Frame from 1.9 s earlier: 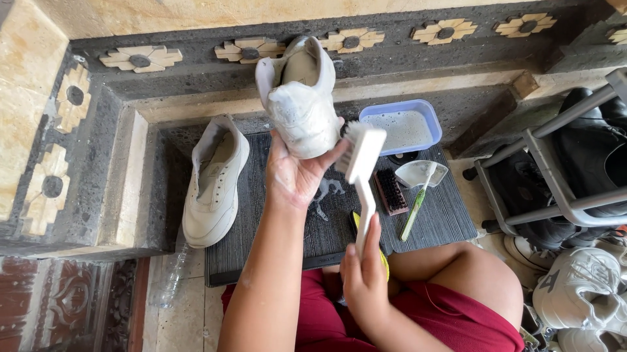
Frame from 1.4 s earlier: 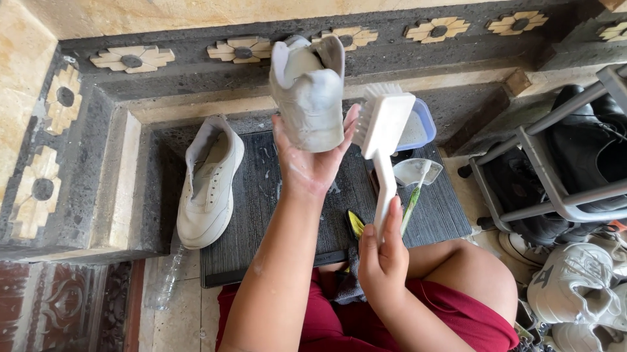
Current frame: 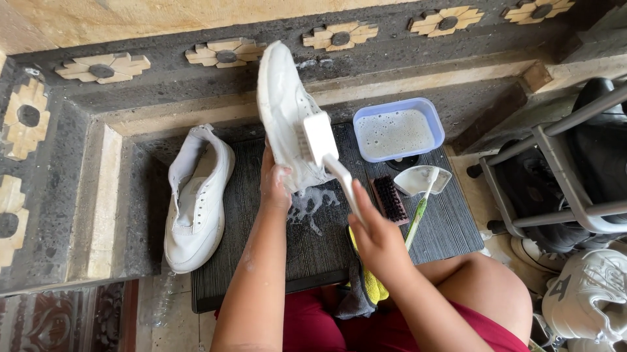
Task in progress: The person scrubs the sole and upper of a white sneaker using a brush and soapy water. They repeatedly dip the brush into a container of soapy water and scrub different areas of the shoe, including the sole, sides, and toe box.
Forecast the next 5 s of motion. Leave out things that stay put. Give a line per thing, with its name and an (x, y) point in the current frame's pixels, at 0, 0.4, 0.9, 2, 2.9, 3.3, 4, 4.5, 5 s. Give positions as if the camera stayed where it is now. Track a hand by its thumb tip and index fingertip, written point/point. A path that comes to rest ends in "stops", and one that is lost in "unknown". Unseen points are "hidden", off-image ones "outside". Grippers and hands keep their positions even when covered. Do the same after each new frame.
white laceless sneaker: (292, 115) (292, 119) (294, 112) (315, 113) (315, 113) (315, 113) (314, 124) (317, 128) (315, 119)
white long-handled scrub brush: (331, 164) (320, 162) (323, 137) (430, 150) (422, 141) (422, 126) (357, 105) (328, 94) (364, 139)
left hand: (288, 164)/(271, 132) (290, 186)/(290, 160) (287, 164)/(293, 151) (384, 133)/(388, 108) (398, 169)/(405, 157) (389, 173)/(396, 150) (321, 183)/(308, 164) (323, 183)/(310, 153) (318, 190)/(318, 166)
right hand: (353, 235)/(357, 197) (346, 225)/(345, 187) (346, 194)/(347, 154) (430, 200)/(442, 175) (427, 176)/(428, 155) (427, 170)/(420, 151) (378, 149)/(370, 132) (357, 146)/(360, 122) (384, 181)/(374, 167)

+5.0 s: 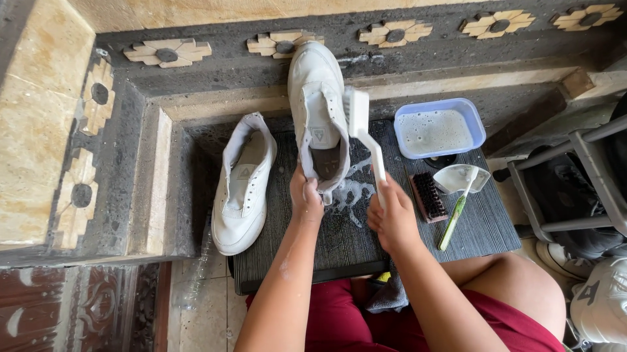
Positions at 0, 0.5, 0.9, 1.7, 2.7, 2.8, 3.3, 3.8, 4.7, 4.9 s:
white laceless sneaker: (318, 117) (317, 117) (312, 114) (303, 118) (284, 118) (283, 116) (290, 119) (304, 121) (336, 113) (342, 110)
white long-handled scrub brush: (365, 139) (358, 110) (349, 151) (334, 139) (339, 184) (339, 171) (343, 197) (357, 171) (379, 167) (384, 164)
left hand: (318, 186)/(319, 164) (311, 178)/(316, 160) (309, 178)/(313, 162) (298, 175)/(301, 152) (285, 169)/(280, 152) (286, 168)/(280, 152) (291, 167)/(280, 149) (297, 169)/(287, 156) (321, 174)/(302, 140) (338, 165)/(318, 156)
right hand: (382, 181)/(373, 167) (381, 158)/(371, 139) (369, 198)/(370, 183) (357, 187)/(355, 175) (359, 223)/(355, 214) (362, 207)/(355, 199) (360, 239)/(358, 230) (376, 214)/(376, 205) (379, 208)/(387, 196) (383, 209)/(391, 197)

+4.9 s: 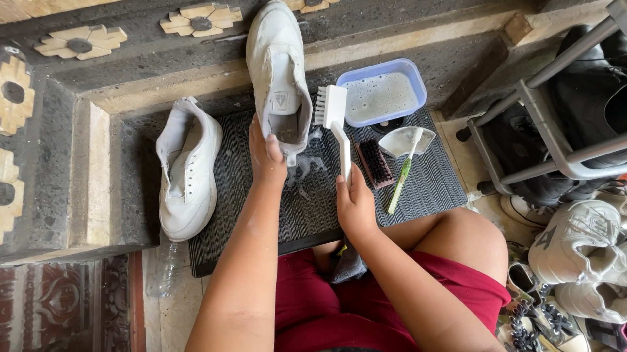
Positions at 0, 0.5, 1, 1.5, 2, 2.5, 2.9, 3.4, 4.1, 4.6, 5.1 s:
white laceless sneaker: (279, 78) (281, 83) (281, 83) (281, 83) (281, 83) (281, 83) (281, 83) (281, 83) (292, 90) (312, 86) (297, 92)
white long-handled scrub brush: (338, 132) (353, 121) (380, 113) (374, 121) (384, 115) (397, 110) (397, 112) (417, 119) (386, 127) (367, 132) (324, 170)
left hand: (297, 139)/(270, 130) (300, 142)/(285, 118) (369, 163)/(357, 141) (368, 164)/(360, 145) (372, 159)/(366, 145) (398, 148)/(391, 138) (395, 153)/(386, 145) (364, 156)/(339, 134) (304, 136)/(261, 124) (270, 134)/(317, 131) (282, 136)/(316, 130)
right hand: (340, 176)/(351, 164) (351, 177)/(360, 160) (389, 157)/(394, 140) (386, 158)/(384, 133) (403, 169)/(396, 151) (392, 183)/(400, 181) (381, 178)/(387, 184) (385, 156)/(381, 175) (390, 166)/(364, 177) (379, 178)/(356, 178) (341, 221)/(343, 186)

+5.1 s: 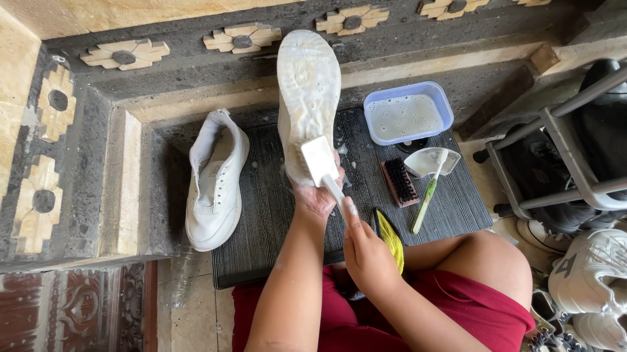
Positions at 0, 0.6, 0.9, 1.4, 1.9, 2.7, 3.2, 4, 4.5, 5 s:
white laceless sneaker: (309, 106) (306, 104) (304, 100) (303, 100) (305, 102) (301, 97) (299, 96) (291, 92) stops
white long-handled scrub brush: (331, 184) (318, 63) (321, 89) (316, 115) (318, 117) (309, 141) (293, 130) (313, 163) (322, 119) (310, 168)
left hand: (291, 147)/(325, 143) (289, 154)/(325, 143) (293, 145)/(328, 136) (290, 129)/(320, 114) (286, 138)/(321, 119) (273, 156)/(327, 136) (279, 152)/(319, 137) (267, 141)/(318, 129) (266, 136)/(305, 127) (264, 143)/(313, 124)
right hand: (346, 236)/(350, 201) (344, 110)/(350, 77) (337, 132)/(346, 115) (329, 163)/(313, 129) (347, 178)/(329, 119) (325, 200)/(318, 160) (317, 184)/(299, 141) (324, 216)/(319, 177) (330, 163)/(331, 124) (314, 212)/(315, 174)

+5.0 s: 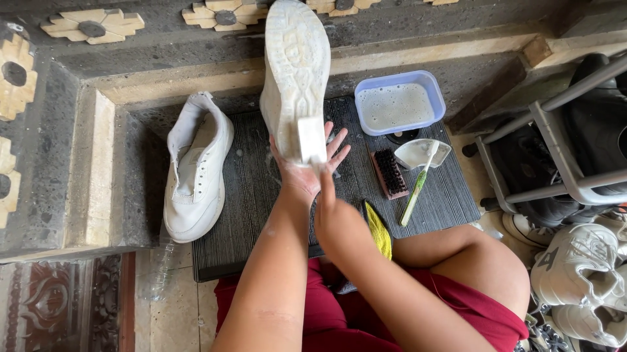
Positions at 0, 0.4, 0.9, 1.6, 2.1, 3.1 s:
white long-handled scrub brush: (317, 162) (315, 150) (318, 116) (320, 127) (313, 122) (320, 170)
left hand: (267, 135)/(319, 117) (269, 135)/(322, 119) (268, 140)/(305, 116) (283, 144)/(318, 117) (280, 134)/(326, 122) (277, 137)/(330, 122)
right hand: (321, 208)/(323, 169) (320, 199)/(322, 163) (323, 158)/(327, 119) (325, 169)/(327, 128) (320, 164)/(319, 127) (324, 213)/(328, 178)

